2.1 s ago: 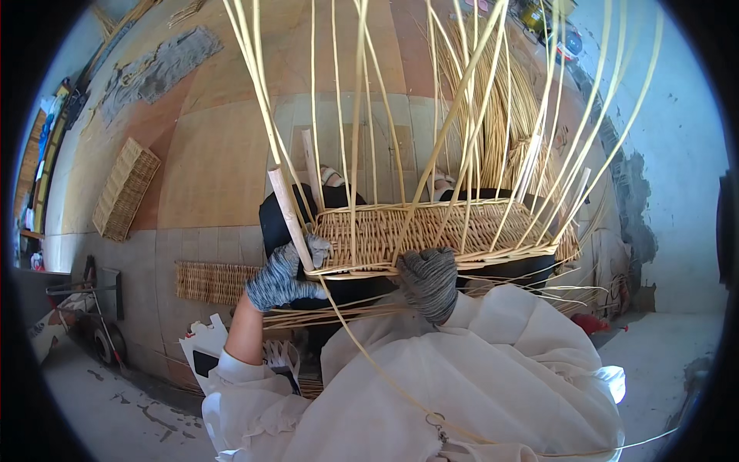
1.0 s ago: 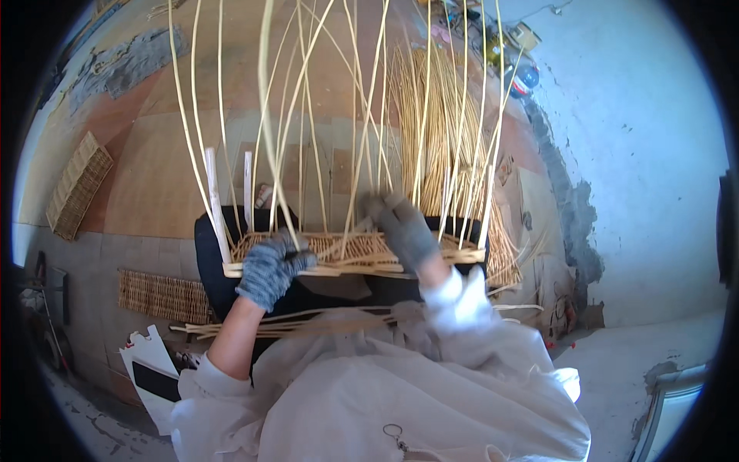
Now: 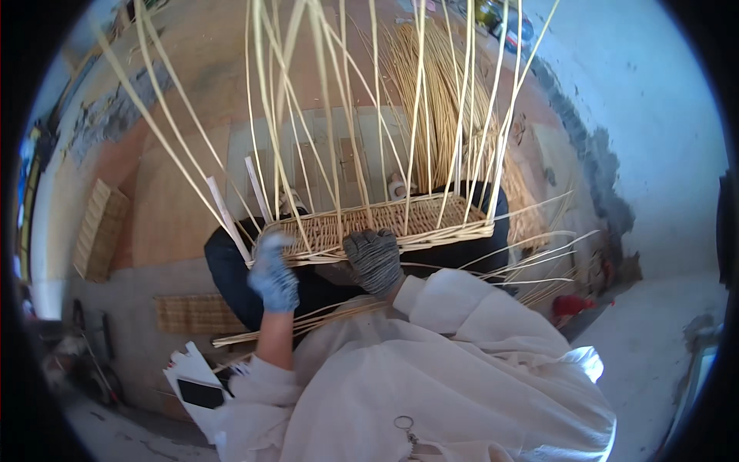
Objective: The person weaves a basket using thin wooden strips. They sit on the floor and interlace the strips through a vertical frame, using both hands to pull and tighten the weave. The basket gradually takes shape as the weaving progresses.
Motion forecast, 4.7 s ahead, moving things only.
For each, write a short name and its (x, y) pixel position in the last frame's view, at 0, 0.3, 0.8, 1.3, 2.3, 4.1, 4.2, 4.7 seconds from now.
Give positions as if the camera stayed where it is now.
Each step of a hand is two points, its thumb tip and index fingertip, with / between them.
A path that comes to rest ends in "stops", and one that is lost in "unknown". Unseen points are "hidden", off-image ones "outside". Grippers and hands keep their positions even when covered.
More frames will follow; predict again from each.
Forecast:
left hand: (274, 245)/(281, 238) (341, 216)/(325, 226) (326, 193)/(314, 203) (331, 188)/(328, 206) (359, 250)/(345, 213) (355, 255)/(352, 196) (350, 249)/(353, 195) (371, 246)/(360, 209)
right hand: (340, 268)/(348, 240) (338, 253)/(344, 241) (376, 222)/(380, 208) (378, 281)/(377, 269) (351, 160)/(345, 158) (445, 285)/(438, 271) (430, 263)/(422, 254) (353, 169)/(349, 141)

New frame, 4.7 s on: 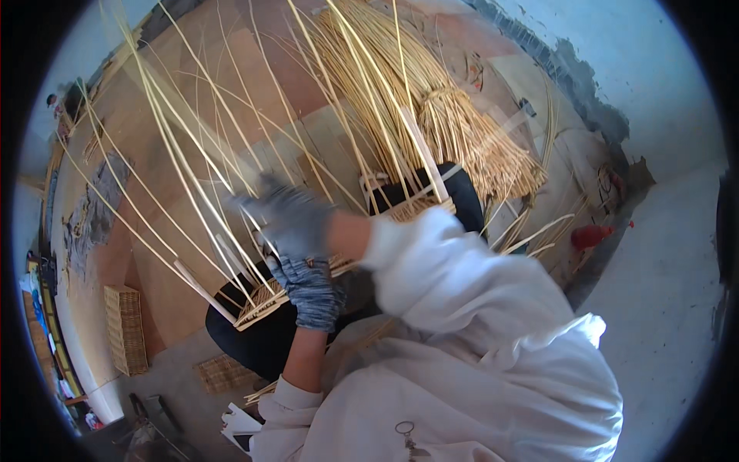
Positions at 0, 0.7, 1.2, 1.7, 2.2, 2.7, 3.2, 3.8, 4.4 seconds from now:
wicker basket with upright stakes: (344, 256) (355, 267) (338, 242) (344, 242) (340, 253) (344, 248) (345, 244) (344, 251) (344, 251)
small bunch of thin wooden strips: (364, 341) (364, 341) (364, 341) (364, 341) (364, 341) (364, 341) (364, 341) (402, 324) (393, 319)
long thin wooden strip: hidden hidden hidden hidden hidden hidden hidden (457, 274) (563, 276)
left hand: (342, 275)/(315, 246) (377, 298)/(376, 274) (349, 248)/(347, 222) (352, 256)/(327, 224) (349, 255)/(347, 244) (352, 253)/(334, 239) (333, 201)/(321, 197) (330, 365)/(325, 353) (395, 300)/(400, 285)
right hand: (277, 224)/(264, 195) (404, 290)/(395, 273) (385, 234)/(376, 220) (405, 246)/(400, 242) (392, 218)/(387, 212) (380, 238)/(379, 204) (388, 252)/(388, 229) (472, 271)/(467, 264) (467, 306)/(457, 300)

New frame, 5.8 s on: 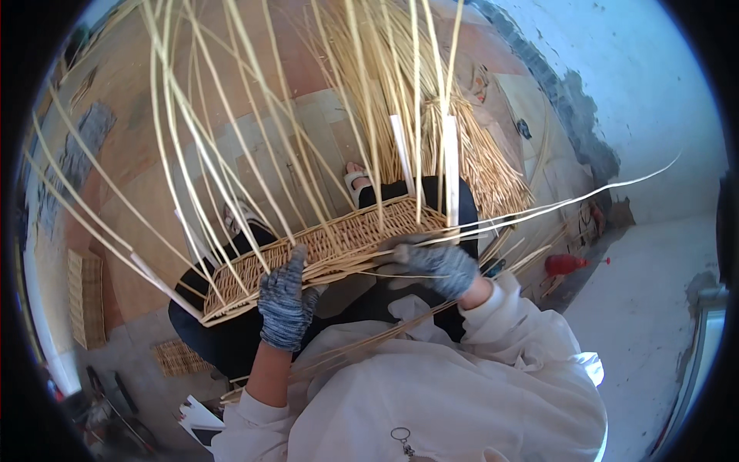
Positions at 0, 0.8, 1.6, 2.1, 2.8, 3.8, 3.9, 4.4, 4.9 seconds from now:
wicker basket with upright stakes: (327, 252) (328, 254) (337, 253) (325, 247) (361, 276) (333, 273) (332, 273) (334, 271) (327, 274)
long thin wooden strip: (520, 216) (361, 62) (581, 189) (573, 201) (564, 424) (346, 445) stops
left hand: (322, 289)/(298, 248) (376, 239)/(357, 228) (388, 204)/(378, 163) (441, 250)/(422, 206) (504, 361)/(488, 340) (293, 294)/(310, 292) (293, 300)/(309, 301) (293, 305)/(305, 299) (317, 307)/(306, 298)
right hand: (411, 248)/(399, 243) (361, 168)/(338, 129) (438, 249)/(437, 237) (441, 164)/(443, 133) (473, 259)/(464, 234) (336, 375)/(308, 369) (341, 371)/(313, 366) (345, 363)/(319, 354) (244, 275)/(231, 236)

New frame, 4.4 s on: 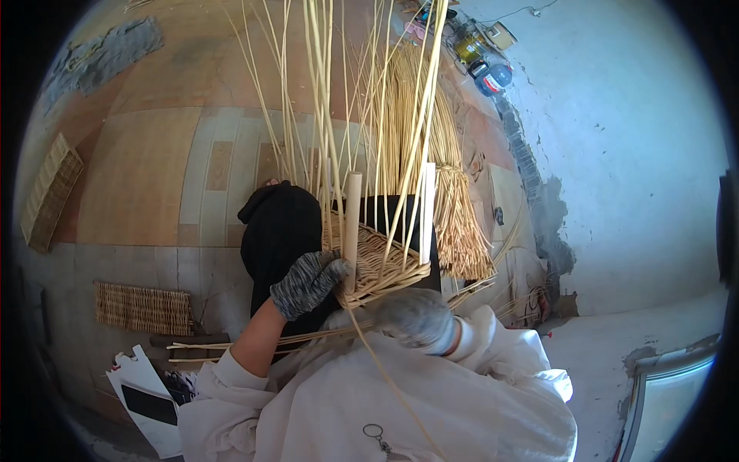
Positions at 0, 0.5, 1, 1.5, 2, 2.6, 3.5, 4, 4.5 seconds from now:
wicker basket with upright stakes: (372, 256) (366, 258) (367, 257) (380, 256) (366, 256) (360, 244) (365, 248) (363, 251) (356, 253)
long thin wooden strip: (393, 383) (393, 383) (393, 383) (393, 383) (393, 383) (393, 383) (532, 228) (560, 202) (514, 277)
left hand: (345, 266)/(345, 269) (362, 275)/(348, 268) (348, 273)/(347, 267) (359, 273)/(357, 273) (350, 291)/(346, 266) (346, 286)/(344, 276) (358, 298)/(346, 289) (344, 288)/(332, 289) (300, 282)/(307, 290)
right hand: (379, 326)/(363, 311) (367, 209)/(365, 178) (493, 310)/(478, 318) (397, 342)/(392, 337) (369, 256)/(356, 234) (378, 298)/(377, 271) (438, 264)/(437, 251) (443, 268)/(446, 227) (366, 304)/(364, 286)

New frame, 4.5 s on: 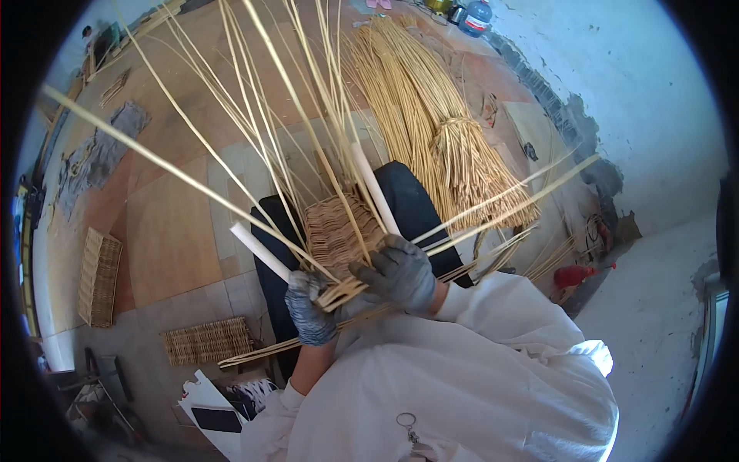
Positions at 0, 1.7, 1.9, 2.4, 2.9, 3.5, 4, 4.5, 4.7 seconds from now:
wicker basket with upright stakes: (341, 237) (338, 222) (338, 227) (338, 225) (336, 224) (336, 224) (337, 222) (339, 228) (336, 230)
long thin wooden strip: (508, 214) (515, 207) (524, 210) (354, 63) (450, 117) (485, 219) (494, 186) (499, 209) (495, 200)
left hand: (294, 279)/(307, 284) (341, 251)/(325, 236) (335, 223)/(324, 236) (363, 243)/(350, 240) (364, 247)/(350, 244) (355, 268)/(353, 240) (354, 275)/(356, 246) (298, 246)/(308, 253) (286, 231)/(299, 235)
right hand: (367, 283)/(355, 267) (342, 289)/(339, 270) (385, 309)/(378, 294) (359, 138)/(349, 118) (346, 165)/(346, 122) (383, 256)/(388, 226) (376, 213)/(378, 220) (393, 263)/(384, 239) (395, 260)/(385, 230)

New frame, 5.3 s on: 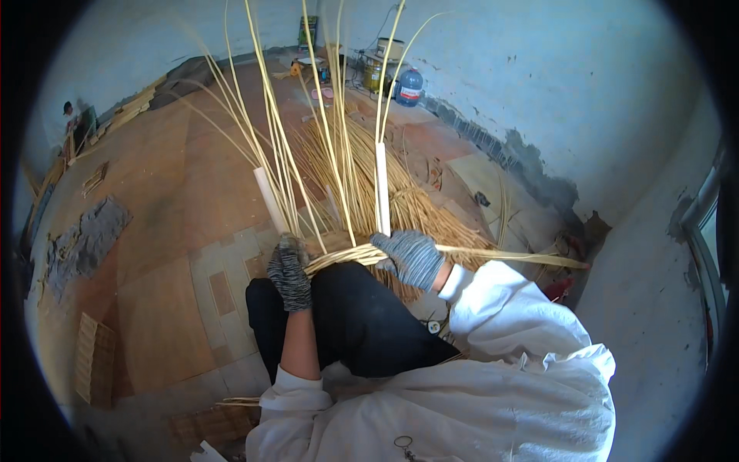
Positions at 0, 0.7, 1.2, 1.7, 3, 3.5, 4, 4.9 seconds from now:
wicker basket with upright stakes: (337, 248) (317, 286) (309, 293) (306, 300) (304, 288) (304, 288) (304, 288) (303, 294)
small bunch of thin wooden strips: (240, 402) (240, 402) (240, 402) (326, 384) (361, 334) stops
long thin wooden strip: (508, 255) (467, 263) (425, 236) (423, 226) (423, 226) (423, 226) (423, 226) hidden
long thin wooden strip: hidden hidden hidden hidden (455, 272) (423, 267) (423, 315) (427, 254)
left hand: (282, 237)/(297, 243) (265, 309)/(281, 317) (261, 318)/(268, 318) (305, 397)/(304, 390) (356, 357)/(352, 343) (352, 318)/(349, 310) (349, 341)/(351, 331) (362, 313)/(343, 292)
right hand: (381, 262)/(377, 237) (356, 310)/(356, 272) (331, 275)/(330, 276) (339, 288)/(333, 273) (433, 290)/(424, 288) (389, 279)/(378, 277) (357, 329)/(341, 318) (367, 302)/(364, 298)

